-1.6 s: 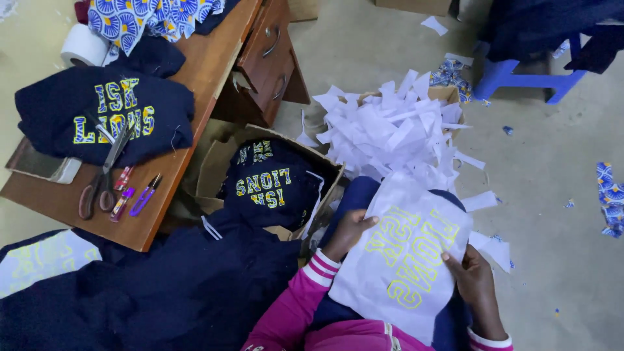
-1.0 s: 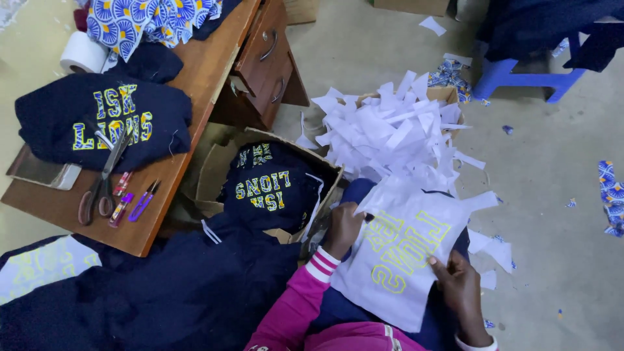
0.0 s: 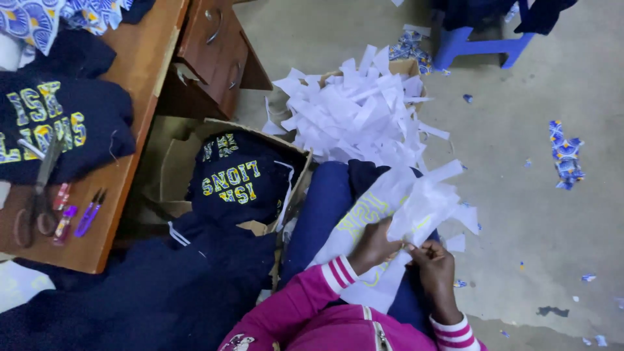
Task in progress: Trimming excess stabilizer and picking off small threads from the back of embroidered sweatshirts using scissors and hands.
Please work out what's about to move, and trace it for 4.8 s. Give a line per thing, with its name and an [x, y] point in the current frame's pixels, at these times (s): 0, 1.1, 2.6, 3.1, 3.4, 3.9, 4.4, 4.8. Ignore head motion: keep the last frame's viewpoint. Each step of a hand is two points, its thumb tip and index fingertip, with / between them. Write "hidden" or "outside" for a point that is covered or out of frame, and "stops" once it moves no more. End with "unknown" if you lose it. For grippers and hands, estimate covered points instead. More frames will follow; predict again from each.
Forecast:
navy sweatshirt piece with white stabilizer backing: [375, 229] [380, 239] [382, 226] [394, 222] [392, 213] [405, 219] [395, 222] [375, 206]
large scissors: [40, 190] [40, 190] [40, 190] [48, 189] [60, 182] [9, 209] [332, 260] [342, 278]
torn white stabilizer strip: [424, 207] [377, 197] hidden hidden hidden hidden hidden hidden
left hand: [403, 248]/[396, 229] [375, 196]/[381, 197] [318, 233]/[318, 232] [51, 214]/[37, 209] [64, 209]/[47, 206] [47, 234]/[36, 229] [334, 294]/[330, 292] [322, 316]/[317, 308]
right hand: [410, 250]/[412, 250] [408, 236]/[410, 215] [370, 276]/[367, 263] [386, 271]/[381, 267] [395, 254]/[395, 244] [464, 220]/[451, 229] [437, 218]/[420, 215] [422, 209]/[407, 192]

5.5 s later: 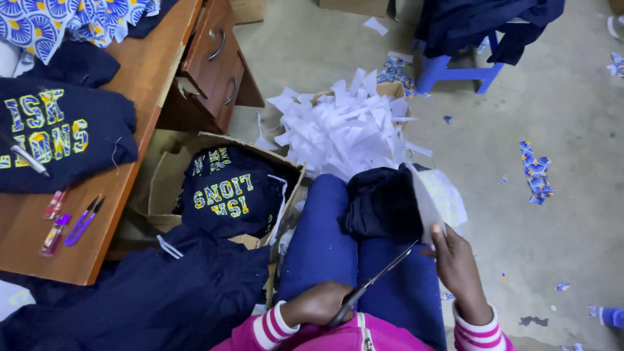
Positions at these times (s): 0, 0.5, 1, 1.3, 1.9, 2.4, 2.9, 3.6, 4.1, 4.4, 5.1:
large scissors: [366, 285] [379, 271] [377, 273] [374, 267] [371, 263] [364, 259] [358, 259] [355, 257] [357, 261] [359, 259] [365, 168]
left hand: [351, 315]/[345, 310] [363, 303]/[358, 297] [354, 305]/[351, 301] [362, 297]/[357, 289] [361, 291]/[355, 291] [344, 284]/[343, 284] [353, 286]/[345, 285] [338, 279]/[341, 280] [345, 288]/[339, 288] [349, 287]/[342, 287] [367, 196]/[355, 181]
right hand: [439, 224]/[429, 221] [456, 221]/[434, 206] [459, 229]/[439, 209] [441, 236]/[421, 222] [405, 261]/[395, 250] [398, 250]/[397, 252] [384, 267]/[382, 266] [407, 251]/[400, 243] [405, 261]/[401, 243] [403, 266]/[394, 252] [390, 267]/[393, 264]

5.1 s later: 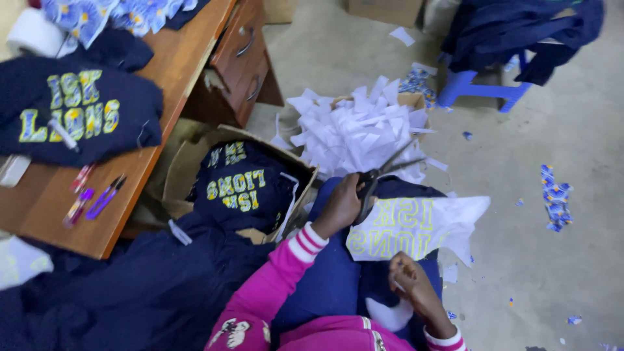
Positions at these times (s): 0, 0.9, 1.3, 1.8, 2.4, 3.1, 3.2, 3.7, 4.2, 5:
navy sweatshirt piece with white stabilizer backing: [405, 219] [405, 235] [419, 229] [417, 239] [417, 230] [404, 230] [405, 230] [403, 232] [399, 229] [397, 232]
large scissors: [375, 175] [344, 251] [354, 198] [406, 219] [360, 297] [368, 281] [368, 282] [373, 282] [366, 273] [369, 274]
bunch of white stabilizer offcuts: [390, 312] hidden hidden [442, 309] [429, 308] [402, 309] [401, 310] [401, 316] [398, 317] [406, 307]
left hand: [374, 203]/[364, 188] [351, 291]/[357, 290] [372, 226]/[362, 228] [401, 246]/[388, 237] [331, 322]/[322, 317] [344, 305]/[340, 308] [344, 308]/[338, 310] [349, 307]/[341, 311] [335, 291]/[334, 292] [339, 293]/[339, 289]
right hand: [392, 276]/[395, 273] [441, 259]/[443, 236] [411, 265]/[415, 251] [391, 256]/[397, 251] [433, 257]/[430, 255] [404, 277]/[401, 272] [404, 280]/[402, 272] [397, 295]/[400, 283] [393, 295]/[397, 279] [403, 283]/[413, 265]

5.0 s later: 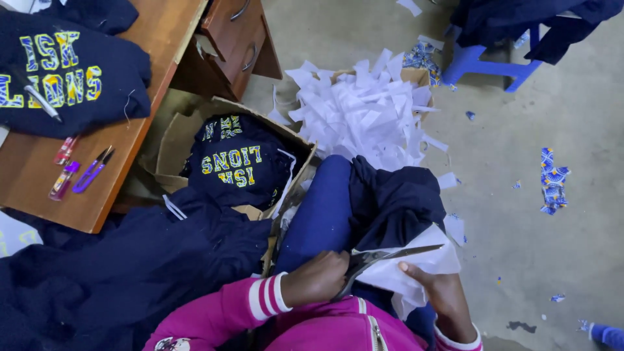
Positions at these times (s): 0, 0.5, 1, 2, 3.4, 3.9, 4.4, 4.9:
navy sweatshirt piece with white stabilizer backing: [400, 214] [398, 210] [395, 224] outside [8, 296] stops
large scissors: [372, 258] [374, 256] [366, 205] outside [34, 115] stops
purple thread snips: [94, 170] [94, 170] [94, 170] [94, 170] [161, 178] [241, 188] [214, 167] [239, 173]
navy ISK LIONS embroidered sweatshirt: [237, 168] [237, 168] [237, 168] [237, 168] [237, 168] [247, 177] [233, 151] [376, 170]
bunch of white stabilizer offcuts: [408, 291] [395, 278] [425, 263] [427, 202] [388, 184] hidden hidden hidden
left hand: [341, 276]/[341, 271] [340, 272]/[340, 270] [367, 235]/[349, 214] outside [176, 194]/[176, 178] [249, 202]/[242, 188] [237, 182]/[242, 177] [264, 182]/[263, 173]
right hand: [406, 267]/[416, 249] [386, 273]/[390, 266] [420, 262]/[419, 254] [408, 213]/[413, 199] [402, 146]/[394, 147] [410, 139]/[402, 144] [371, 162]/[360, 168] [448, 183]/[446, 177]

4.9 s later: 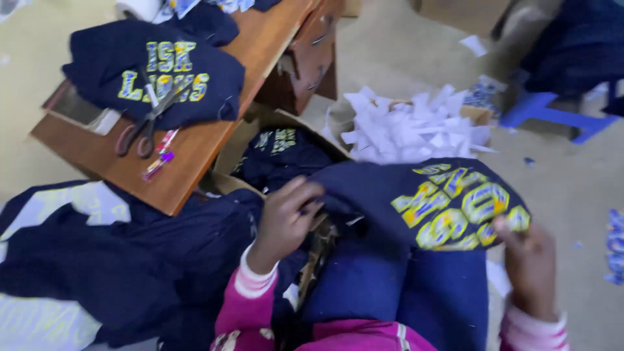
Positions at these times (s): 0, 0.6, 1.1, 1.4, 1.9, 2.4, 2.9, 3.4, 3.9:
purple thread snips: [310, 205] [315, 223] [388, 249] [392, 270] [412, 272] [438, 292] [430, 288] [435, 291] [440, 295]
navy ISK LIONS embroidered sweatshirt: [429, 205] [409, 259] [404, 260] [421, 276] [437, 274] [432, 278] [432, 271] stops
left hand: [323, 210]/[324, 201] [311, 253]/[316, 247] [389, 255]/[394, 234] [390, 275]/[401, 247] [398, 278]/[408, 249] [415, 295]/[425, 280] [408, 288]/[416, 276] [414, 289]/[423, 284] [416, 298]/[422, 280]
right hand: [506, 227]/[502, 219] [472, 310]/[485, 343] [434, 233]/[430, 235] [481, 279]/[459, 269] [475, 295]/[465, 278] [463, 307]/[456, 300] [469, 303]/[457, 296] stops

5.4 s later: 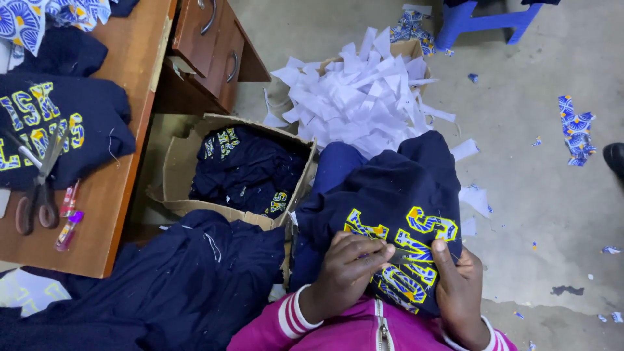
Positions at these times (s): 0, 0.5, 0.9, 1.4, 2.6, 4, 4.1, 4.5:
left hand: [387, 263]/[395, 250] [389, 268]/[400, 257] [389, 266]/[396, 255] [388, 272]/[398, 260] [387, 265]/[393, 254] [385, 268]/[392, 257] [385, 269]/[393, 258] [396, 274]/[402, 263]

